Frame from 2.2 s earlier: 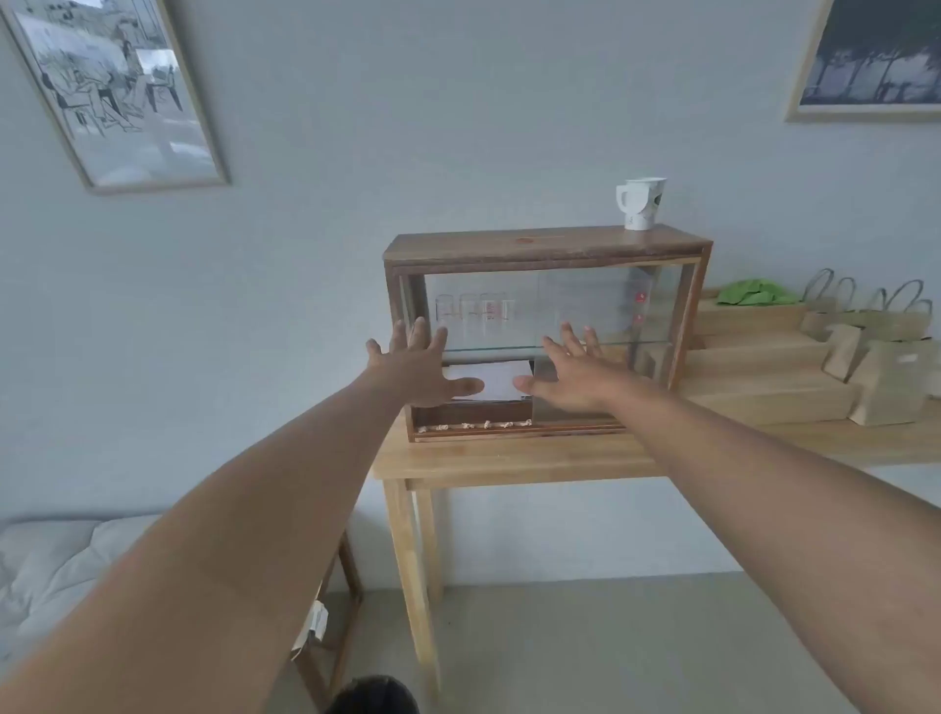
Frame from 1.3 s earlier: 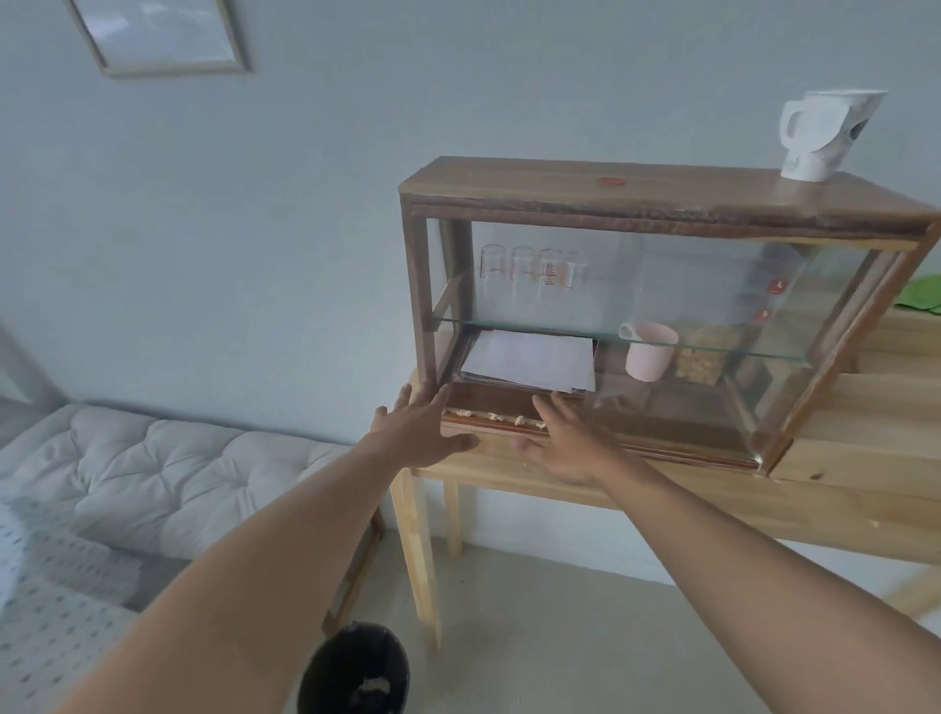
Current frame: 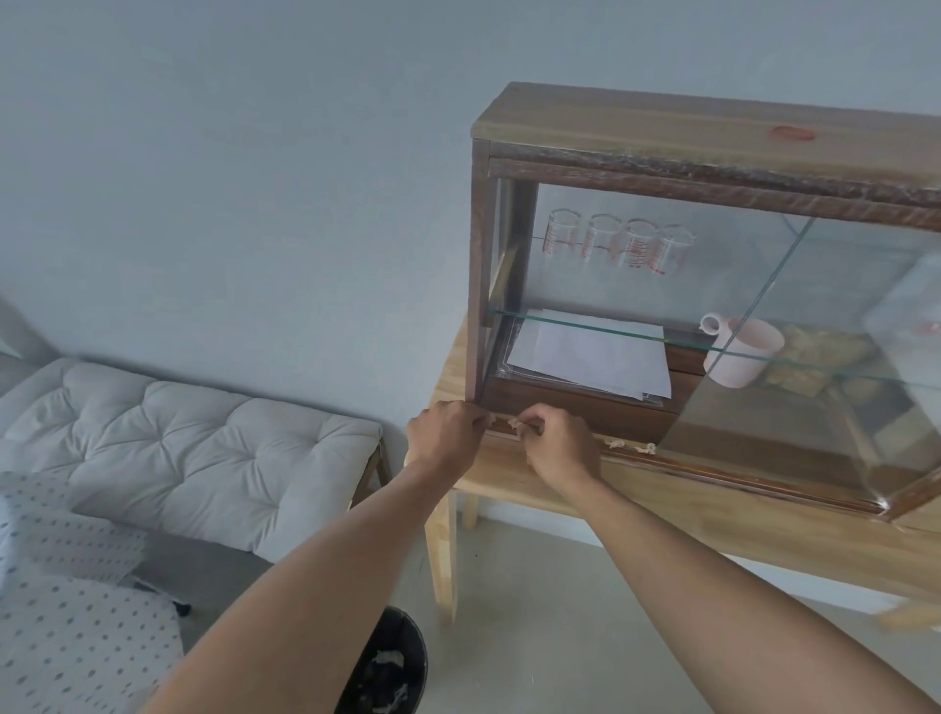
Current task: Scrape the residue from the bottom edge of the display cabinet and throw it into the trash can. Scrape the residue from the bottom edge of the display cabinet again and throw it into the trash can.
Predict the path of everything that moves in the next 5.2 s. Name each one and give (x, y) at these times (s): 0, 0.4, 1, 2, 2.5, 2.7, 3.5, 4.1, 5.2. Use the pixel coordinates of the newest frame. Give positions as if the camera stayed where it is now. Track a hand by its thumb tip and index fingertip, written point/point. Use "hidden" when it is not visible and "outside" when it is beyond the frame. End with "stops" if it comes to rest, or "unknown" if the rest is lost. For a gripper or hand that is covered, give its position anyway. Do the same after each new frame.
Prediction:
small pale residue scrap: (490, 418) (485, 423) (402, 505) hidden hidden hidden hidden hidden hidden
small pale residue scrap: (515, 423) (520, 426) (445, 491) (367, 655) hidden hidden hidden hidden hidden
small pale residue scrap: (552, 432) (552, 432) (552, 432) (552, 432) (552, 432) (552, 432) (552, 432) (549, 435) (486, 457)
small pale residue scrap: (584, 438) (584, 438) (584, 438) (584, 438) (584, 438) (584, 438) (584, 438) (586, 437) (552, 453)
left hand: (478, 414)/(485, 420) (478, 415)/(477, 415) (395, 502)/(397, 525) (286, 683)/(297, 690) (291, 671)/(296, 675) (300, 648)/(304, 649) (471, 466)/(465, 449) (560, 433)/(551, 420) (501, 454)/(501, 454)
right hand: (519, 423)/(517, 426) (525, 426)/(526, 432) (448, 491)/(457, 499) (372, 652)/(375, 662) (371, 653)/(379, 640) (383, 629)/(393, 616) (566, 480)/(566, 472) (585, 440)/(591, 422) (553, 456)/(552, 458)

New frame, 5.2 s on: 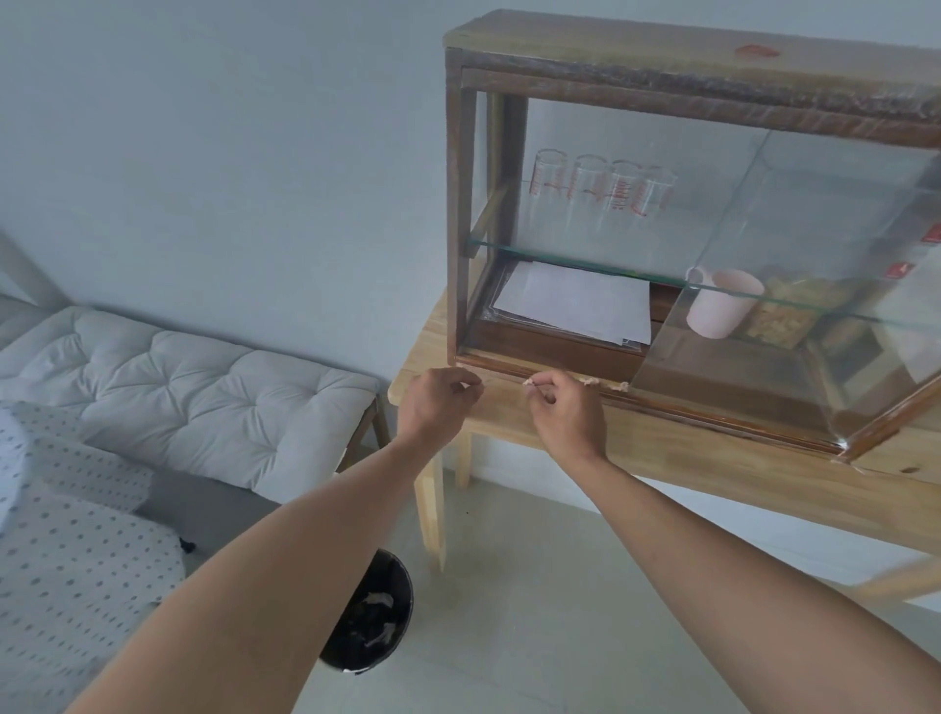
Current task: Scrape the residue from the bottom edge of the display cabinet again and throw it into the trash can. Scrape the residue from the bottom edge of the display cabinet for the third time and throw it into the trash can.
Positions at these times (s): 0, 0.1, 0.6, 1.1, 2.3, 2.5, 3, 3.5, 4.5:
small pale residue scrap: (466, 386) (445, 391) (348, 444) (305, 526) hidden hidden hidden hidden hidden
small pale residue scrap: (528, 383) (509, 389) (395, 442) (343, 519) hidden hidden hidden hidden hidden
left hand: (480, 384)/(480, 385) (461, 390)/(460, 391) (343, 444)/(344, 446) (300, 529)/(304, 529) (288, 558)/(289, 544) (287, 529)/(288, 514) (337, 425)/(339, 407) (471, 375)/(471, 357) (592, 384)/(591, 366)
right hand: (529, 386)/(528, 388) (510, 391)/(509, 396) (397, 445)/(397, 449) (343, 518)/(349, 523) (351, 542)/(359, 533) (360, 517)/(369, 508) (408, 425)/(417, 416) (534, 385)/(539, 375) (625, 398)/(624, 386)

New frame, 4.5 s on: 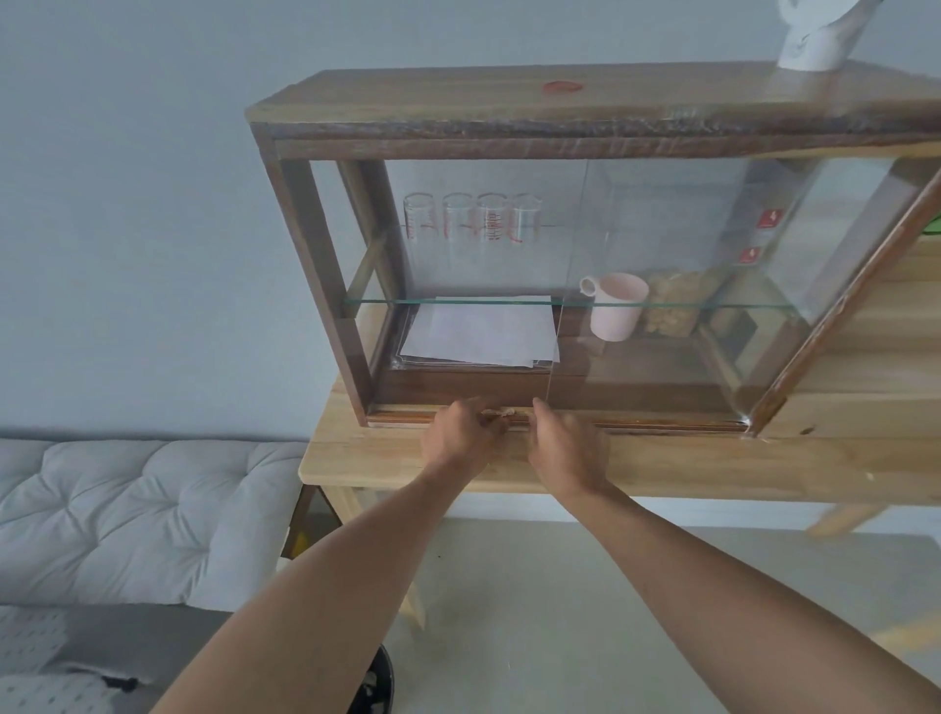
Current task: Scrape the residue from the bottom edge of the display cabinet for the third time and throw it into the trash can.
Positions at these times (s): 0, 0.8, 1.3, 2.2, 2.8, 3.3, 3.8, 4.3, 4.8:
small pale residue scrap: hidden (504, 409) (439, 430) (252, 583) (226, 666) hidden hidden hidden hidden
small pale residue scrap: hidden (531, 412) (473, 434) (300, 580) (267, 656) hidden hidden hidden hidden
left hand: (506, 416)/(503, 397) (505, 406)/(503, 410) (442, 430)/(442, 434) (246, 579)/(246, 586) (222, 665)/(225, 660) (211, 667)/(216, 657) (202, 631)/(207, 614) (254, 487)/(256, 470) (373, 416)/(381, 421)
right hand: (541, 422)/(539, 409) (551, 422)/(543, 412) (475, 439)/(476, 440) (305, 575)/(316, 575) (272, 641)/(285, 640) (295, 633)/(306, 626) (303, 593)/(317, 580) (378, 462)/(391, 453) (539, 403)/(543, 397)

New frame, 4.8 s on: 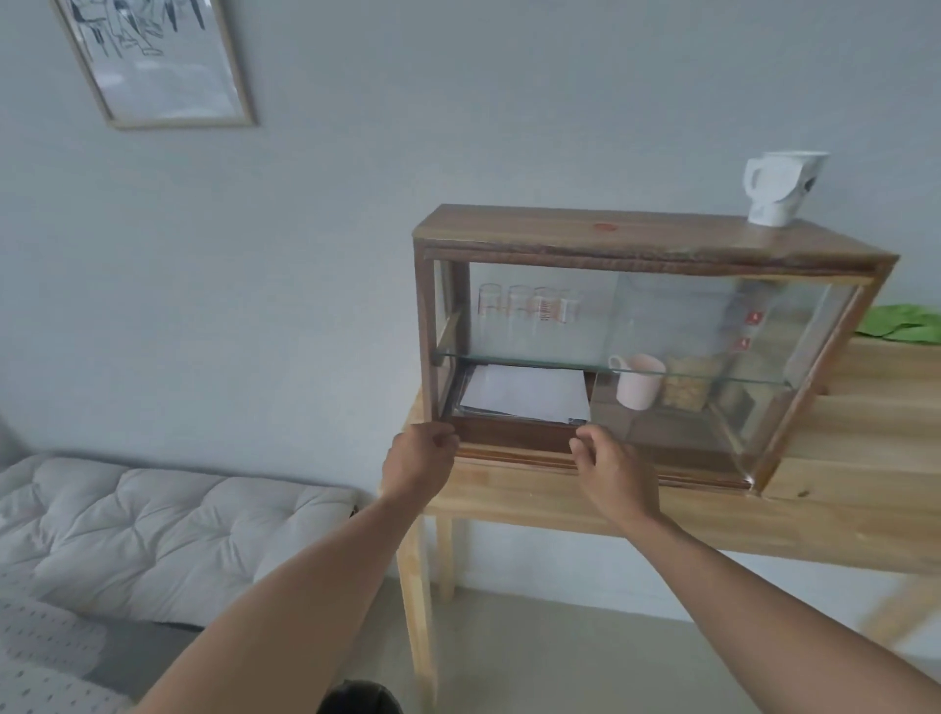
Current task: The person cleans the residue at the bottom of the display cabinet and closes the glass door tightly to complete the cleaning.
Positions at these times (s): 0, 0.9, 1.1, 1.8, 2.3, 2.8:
sliding glass door: (698, 375) (693, 374) (695, 373) (611, 367) (534, 363) (528, 362)
left hand: (451, 439)/(456, 444) (449, 431)/(419, 363) (453, 435)/(421, 365) (476, 434)/(419, 364) (465, 443)/(418, 366) (461, 443)/(420, 365)
right hand: (578, 439)/(581, 436) (639, 412)/(646, 331) (638, 410)/(642, 333) (553, 398)/(546, 324) (496, 391)/(488, 318) (473, 386)/(463, 316)

